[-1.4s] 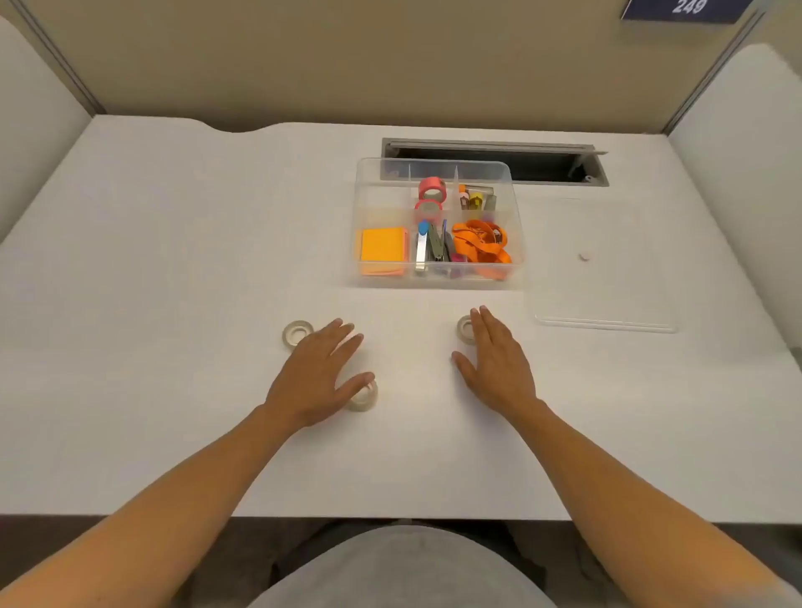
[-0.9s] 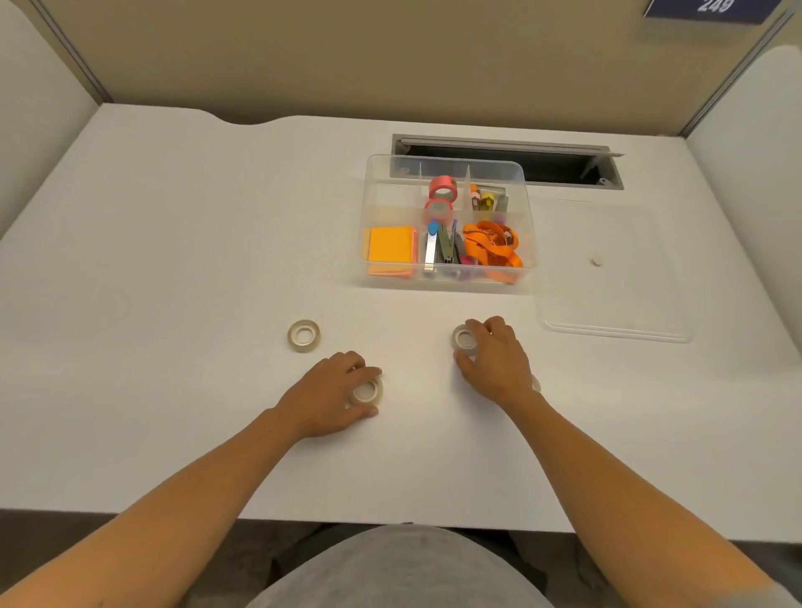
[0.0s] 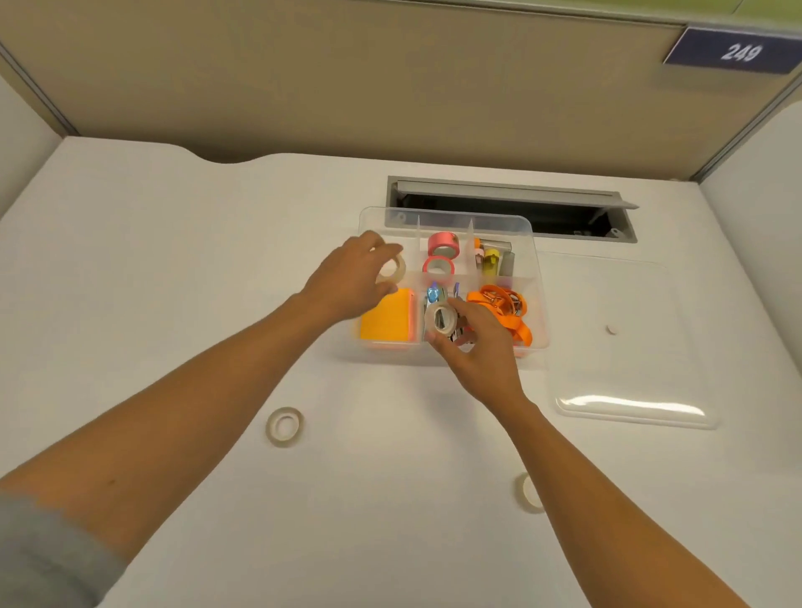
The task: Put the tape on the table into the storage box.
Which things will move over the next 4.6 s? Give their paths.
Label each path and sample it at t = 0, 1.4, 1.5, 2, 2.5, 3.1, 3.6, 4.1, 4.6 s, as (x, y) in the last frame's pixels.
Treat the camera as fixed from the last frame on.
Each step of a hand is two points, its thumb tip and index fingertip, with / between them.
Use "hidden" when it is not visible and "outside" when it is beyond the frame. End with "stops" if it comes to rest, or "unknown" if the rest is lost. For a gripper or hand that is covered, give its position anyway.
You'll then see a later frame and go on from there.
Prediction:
small roll of clear tape: (441, 318) (387, 258) stops
small roll of clear tape: (284, 426) (284, 426) (284, 426) (284, 426) (284, 426) (284, 426) (284, 426) (316, 447) (395, 425)
small roll of clear tape: (530, 493) (530, 493) (530, 493) (530, 493) (530, 493) (530, 493) (530, 493) (512, 479) (422, 428)
left hand: (396, 284)/(397, 244) (357, 249)/(355, 238) (357, 249)/(354, 238) (358, 249)/(356, 236) (358, 249)/(352, 237) (319, 312)/(313, 301) (315, 456)/(296, 408) (328, 462)/(323, 423) (401, 439)/(396, 394)
right hand: (430, 329)/(446, 300) (390, 266)/(374, 246) (388, 266)/(370, 249) (387, 269)/(368, 255) (390, 265)/(368, 250) (471, 324)/(475, 296) (507, 486)/(524, 451) (494, 486)/(501, 452) (416, 427)/(417, 398)

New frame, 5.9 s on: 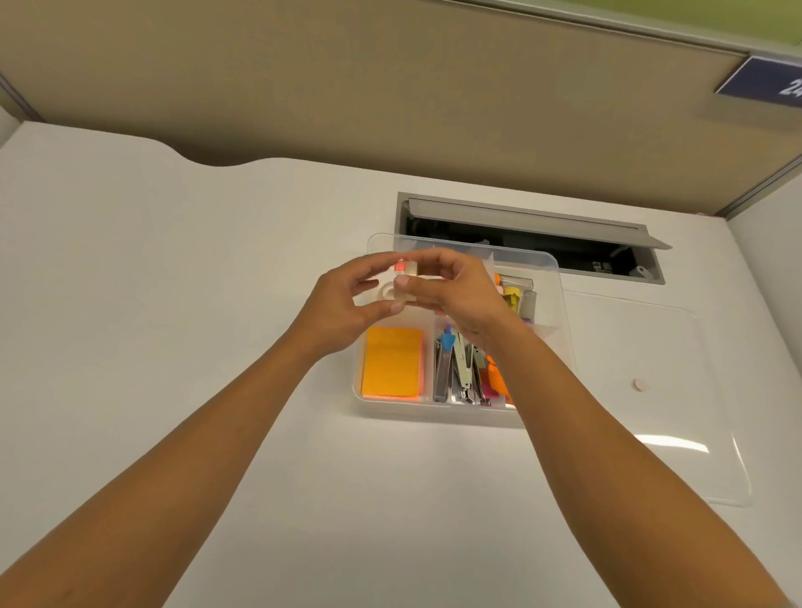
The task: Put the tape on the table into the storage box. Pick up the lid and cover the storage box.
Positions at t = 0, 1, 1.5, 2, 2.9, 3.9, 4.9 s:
small roll of clear tape: (411, 276) (389, 268) (388, 268) (396, 270) stops
clear plastic lid: (649, 391) (649, 391) (649, 391) (649, 391) (644, 389) (709, 298) (465, 334)
left hand: (404, 301)/(401, 254) (369, 293)/(361, 286) (369, 293)/(360, 283) (354, 292)/(344, 284) (364, 381)/(353, 363) (368, 352)/(355, 346) (347, 407)/(350, 387)
right hand: (401, 280)/(405, 261) (385, 272)/(406, 242) (379, 277)/(402, 241) (496, 294)/(509, 283) (671, 507)/(691, 500) (748, 444)/(749, 455) (620, 406)/(630, 368)

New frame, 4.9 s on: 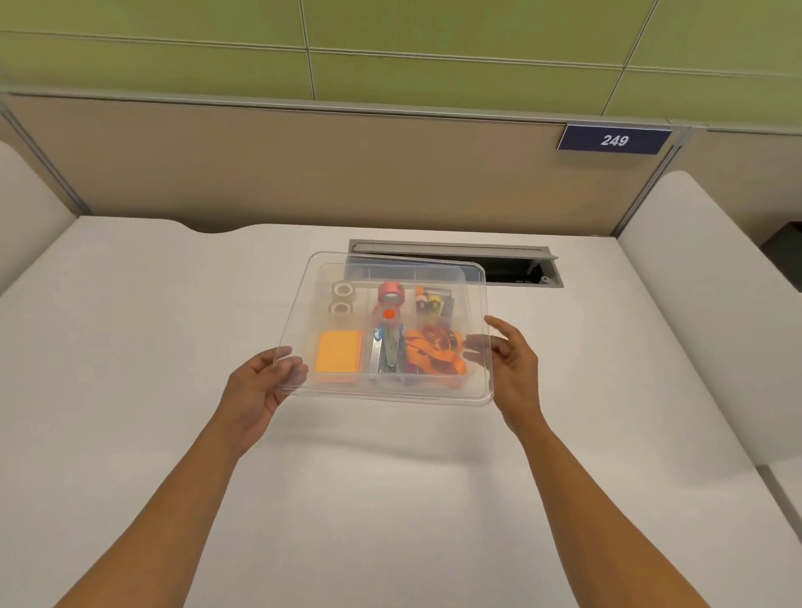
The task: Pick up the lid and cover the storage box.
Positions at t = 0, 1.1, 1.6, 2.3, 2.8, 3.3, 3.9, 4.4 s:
left hand: (287, 364)/(290, 352) (307, 349)/(302, 339) (303, 349)/(297, 334) (318, 295)/(303, 288) (378, 294)/(366, 267) (378, 294)/(366, 267) (337, 259)/(332, 254) (302, 308)/(304, 328)
right hand: (485, 352)/(485, 322) (470, 330)/(473, 318) (462, 331)/(472, 313) (461, 308)/(471, 290) (420, 291)/(423, 270) (419, 293)/(433, 270) (447, 276)/(454, 266) (477, 314)/(468, 325)

